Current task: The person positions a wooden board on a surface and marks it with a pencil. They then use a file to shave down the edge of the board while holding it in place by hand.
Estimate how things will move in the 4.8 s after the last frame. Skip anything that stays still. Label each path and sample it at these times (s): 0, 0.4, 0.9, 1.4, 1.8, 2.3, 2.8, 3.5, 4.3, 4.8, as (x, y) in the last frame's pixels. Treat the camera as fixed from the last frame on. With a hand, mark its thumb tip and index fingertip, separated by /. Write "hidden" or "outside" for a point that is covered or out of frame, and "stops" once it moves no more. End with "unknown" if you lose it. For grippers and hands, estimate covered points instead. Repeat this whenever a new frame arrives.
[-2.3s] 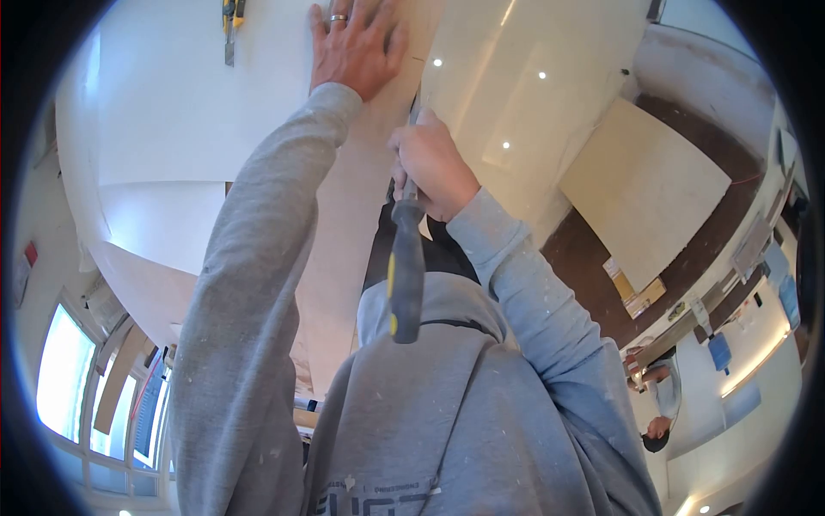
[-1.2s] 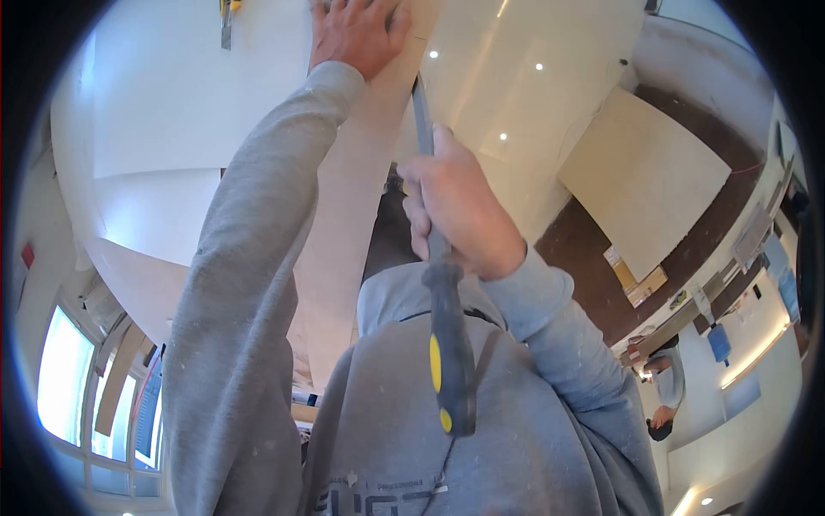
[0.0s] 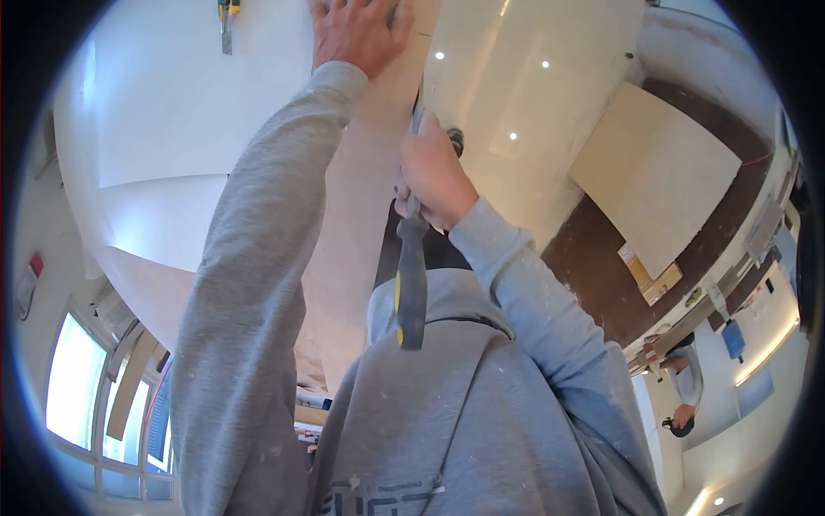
metal file with black and yellow handle: (414, 193) (415, 216) (416, 203) (418, 208) (410, 216) (416, 226) (420, 252) (406, 250) (407, 301) (396, 284)
right hand: (397, 152)/(405, 147) (401, 151)/(413, 152) (395, 156)/(404, 152) (389, 157)/(398, 157) (389, 165)/(398, 159) (393, 183)/(398, 181) (397, 194)/(404, 194) (389, 206)/(396, 202) (387, 255)/(389, 241) (380, 234)/(388, 230)

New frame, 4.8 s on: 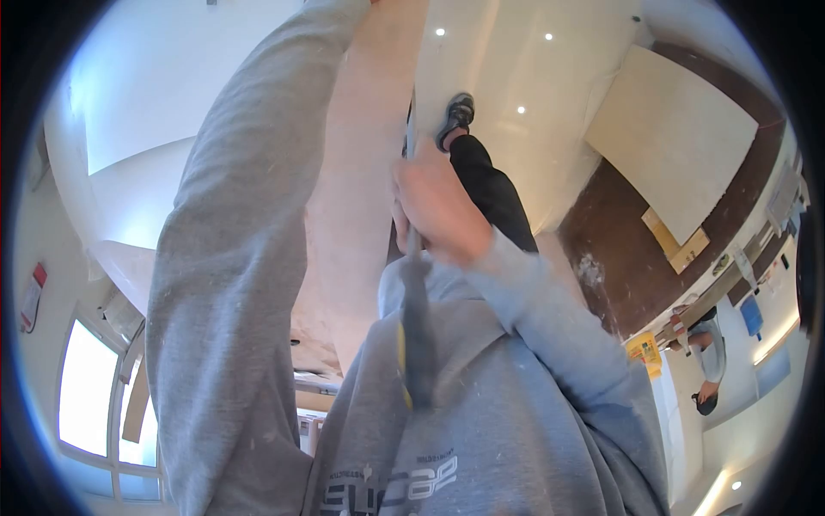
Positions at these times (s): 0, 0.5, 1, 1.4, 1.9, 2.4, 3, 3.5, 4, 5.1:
metal file with black and yellow handle: (412, 232) (405, 208) (503, 115) (509, 136) (519, 100) (485, 76) (413, 72) outside outside outside
right hand: (390, 169)/(399, 167) (389, 161)/(389, 157) (494, 85)/(486, 67) (514, 114)/(497, 115) (534, 93)/(503, 89) (498, 74)/(469, 79) (411, 63)/(408, 80) outside outside outside

